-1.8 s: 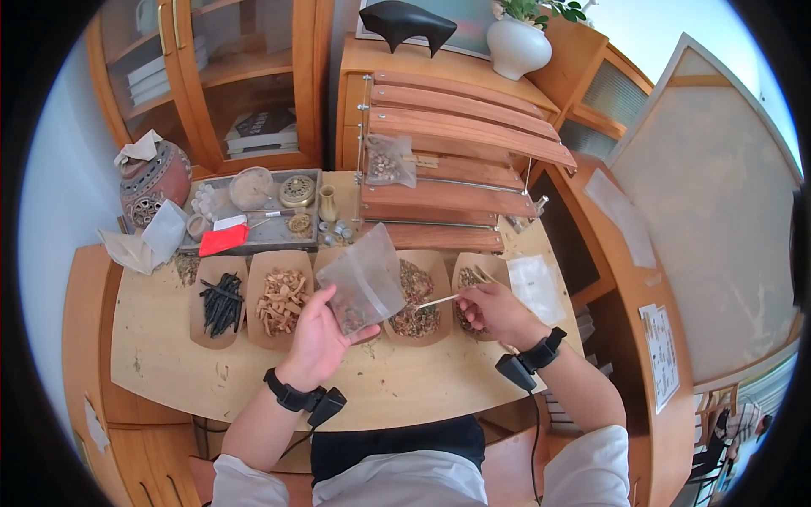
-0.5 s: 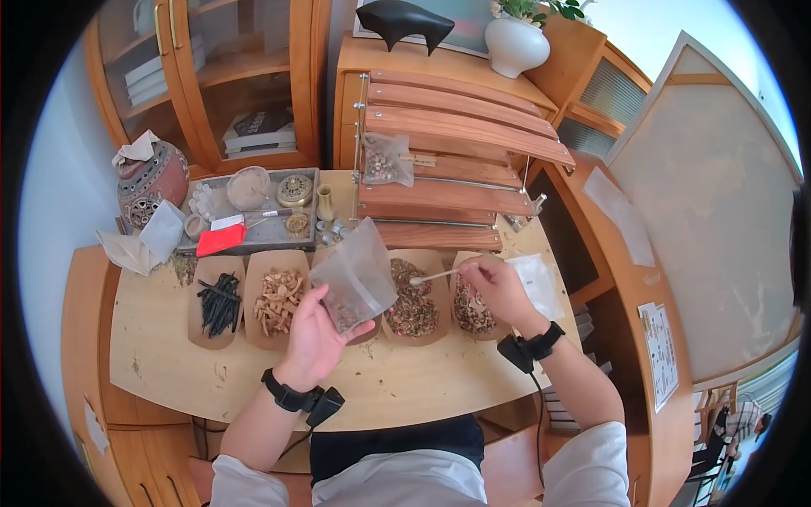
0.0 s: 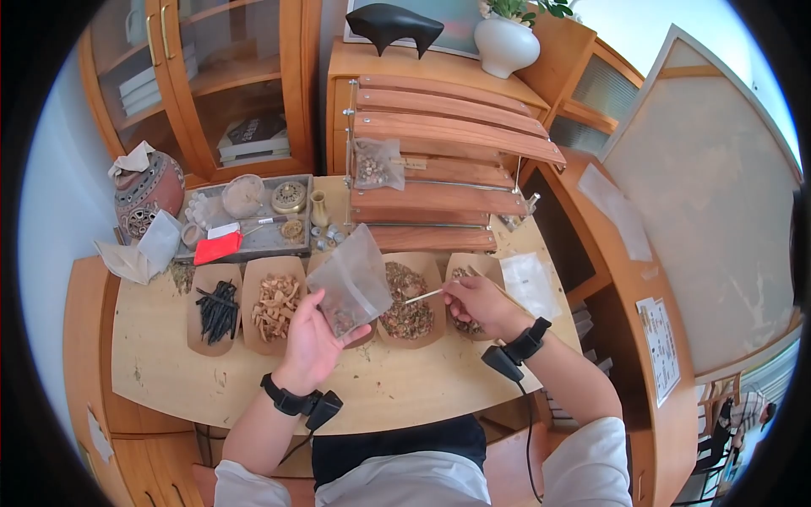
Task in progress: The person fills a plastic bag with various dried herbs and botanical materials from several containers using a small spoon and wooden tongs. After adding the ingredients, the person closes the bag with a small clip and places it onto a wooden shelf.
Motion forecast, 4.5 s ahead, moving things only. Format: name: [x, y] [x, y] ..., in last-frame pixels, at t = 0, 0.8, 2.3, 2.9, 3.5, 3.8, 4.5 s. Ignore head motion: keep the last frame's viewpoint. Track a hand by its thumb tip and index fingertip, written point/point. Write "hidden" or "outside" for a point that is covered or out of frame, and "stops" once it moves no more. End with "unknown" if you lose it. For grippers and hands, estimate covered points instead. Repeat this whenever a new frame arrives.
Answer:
translucent plastic bag: [350, 283] [355, 286] [352, 283] [340, 310] [405, 323] [447, 344] [434, 397]
small metal spoon: [428, 294] [444, 256] [457, 254] [491, 307] [492, 315] stops
left hand: [319, 288]/[342, 277] [323, 291]/[348, 280] [319, 288]/[349, 279] [308, 323]/[344, 315] [373, 343]/[402, 324] [417, 360]/[434, 335] [396, 361]/[431, 352]
right hand: [447, 286]/[446, 298] [471, 254]/[462, 264] [497, 261]/[485, 265] [520, 321]/[510, 316] [527, 345]/[539, 319] [482, 379]/[484, 366] [461, 423]/[466, 413]

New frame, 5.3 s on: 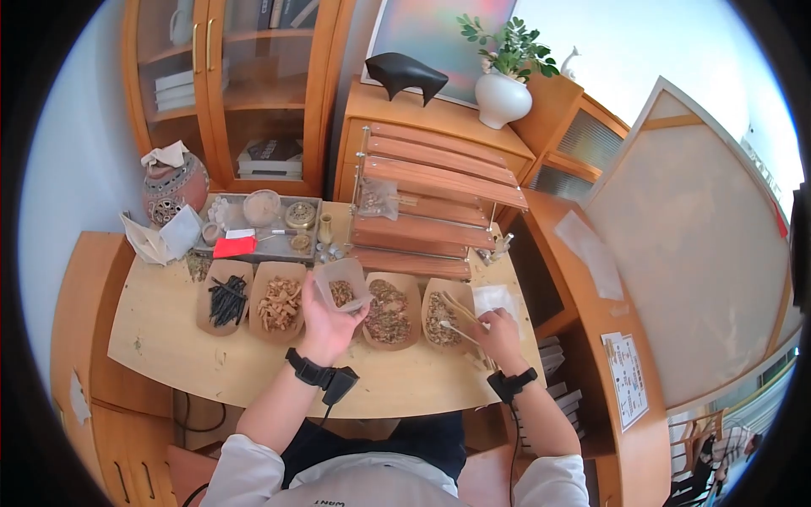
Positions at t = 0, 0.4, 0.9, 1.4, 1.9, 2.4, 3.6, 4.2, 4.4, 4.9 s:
translucent plastic bag: [342, 286] [335, 288] [336, 291] [337, 292] [347, 291] [350, 289] [345, 287] [353, 286] [359, 286] [341, 279]
wooden tongs: [465, 312] [418, 334] [405, 326] [407, 315] [423, 323] [421, 331] [407, 331] [427, 297] [408, 289] [415, 321]
left hand: [310, 272]/[334, 267] [300, 274]/[323, 270] [301, 273]/[327, 269] [303, 273]/[329, 270] [312, 273]/[333, 277] [314, 273]/[337, 275] [310, 270]/[338, 268] [317, 274]/[347, 273] [325, 273]/[355, 273] [306, 273]/[335, 268]
right hand: [478, 325]/[484, 320] [435, 337]/[435, 329] [416, 325]/[418, 322] [414, 313]/[414, 304] [435, 317]/[437, 315] [426, 330]/[430, 329] [414, 332]/[421, 333] [443, 304]/[441, 305] [428, 299]/[429, 300] [427, 323]/[429, 319]

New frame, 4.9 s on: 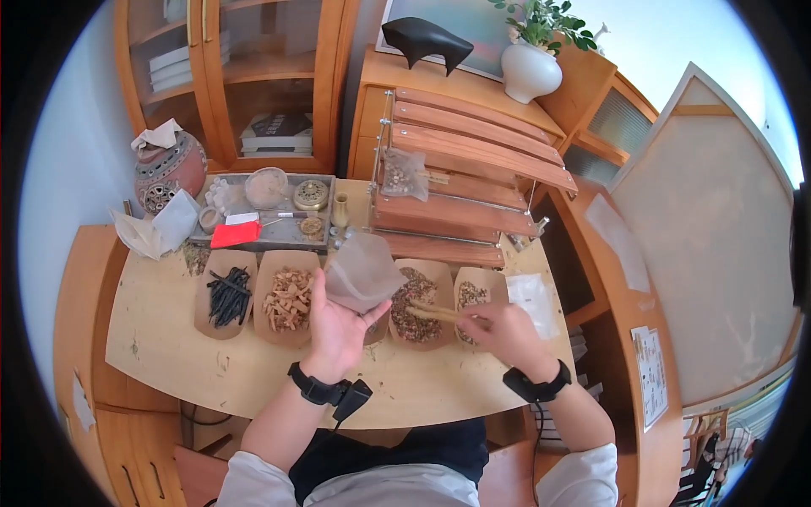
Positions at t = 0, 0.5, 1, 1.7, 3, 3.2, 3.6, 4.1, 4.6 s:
wooden tongs: [442, 314] [432, 302] [455, 300] [441, 301] [435, 287] [445, 301] stops
right hand: [464, 325]/[466, 318] [447, 312]/[453, 311] [471, 303]/[474, 306] [462, 310]/[460, 310] [447, 294]/[450, 291] [459, 301]/[462, 300] [471, 302]/[470, 304] [456, 311]/[460, 319] [464, 312]/[460, 318]

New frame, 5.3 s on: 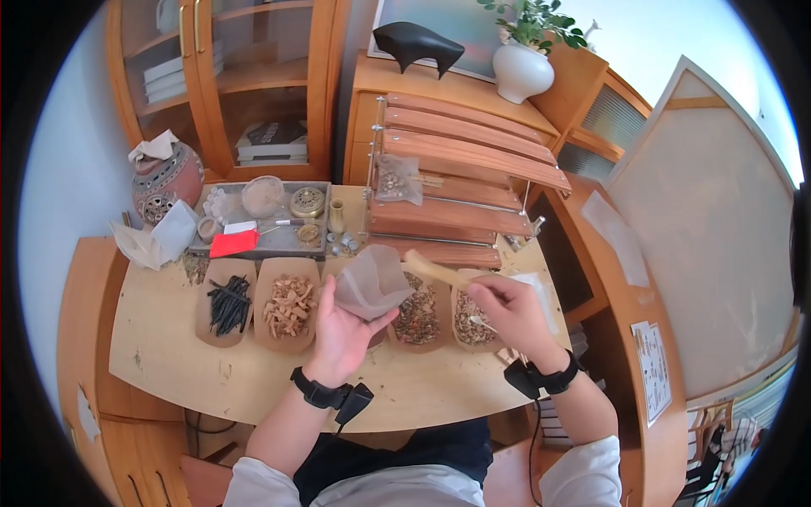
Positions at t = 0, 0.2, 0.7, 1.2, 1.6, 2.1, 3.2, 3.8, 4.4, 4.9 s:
wooden tongs: [442, 274] [433, 299] [432, 293] [450, 294] [434, 311] [427, 316] [431, 293] [448, 318] [440, 319] [445, 297]
right hand: [471, 290]/[469, 289] [455, 310]/[457, 304] [446, 304]/[448, 300] [468, 295]/[471, 299] [450, 315]/[454, 315] [444, 325]/[451, 322] [458, 307]/[459, 296] [464, 322]/[470, 329] [457, 329]/[461, 324] [467, 302]/[469, 304]

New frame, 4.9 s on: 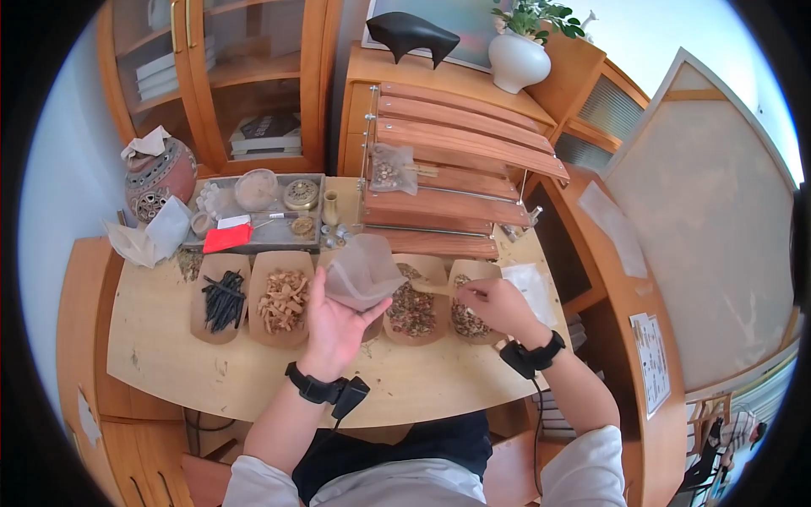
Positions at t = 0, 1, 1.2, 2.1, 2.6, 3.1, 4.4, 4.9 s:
wooden tongs: [441, 289] [430, 300] [444, 286] [424, 309] [446, 286] [428, 297] [423, 294] [433, 276]
right hand: [464, 293]/[466, 296] [445, 309]/[453, 313] [464, 301]/[466, 301] [444, 318]/[448, 314] [466, 291]/[468, 297] [445, 309]/[449, 306] [438, 306]/[440, 297] [448, 284]/[448, 281]

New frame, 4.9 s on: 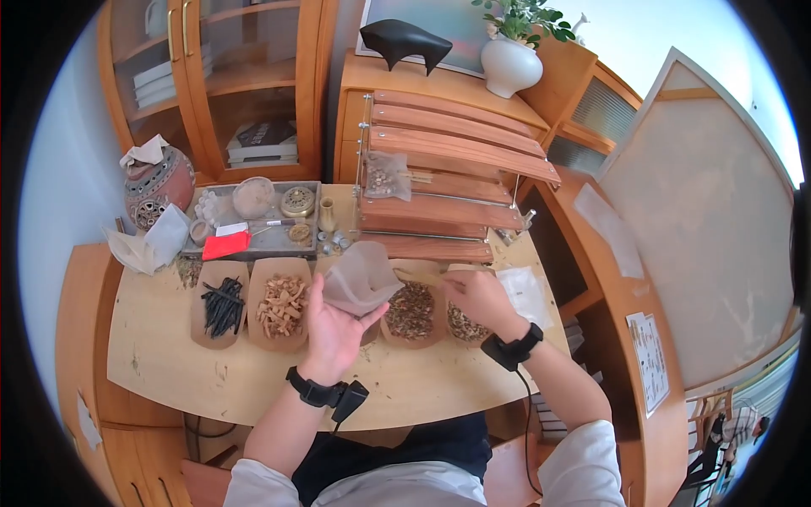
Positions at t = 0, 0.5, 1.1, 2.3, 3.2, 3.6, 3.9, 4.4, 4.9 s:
wooden tongs: [428, 280] [447, 300] [425, 306] [433, 281] [424, 302] [425, 296] [442, 272] [444, 281] [433, 309]
right hand: [443, 288]/[444, 285] [467, 301]/[471, 307] [440, 314]/[441, 312] [452, 287]/[453, 285] [439, 306]/[441, 308] [443, 305]/[447, 307] [463, 289]/[463, 285] [469, 301]/[472, 294] [450, 314]/[454, 322]

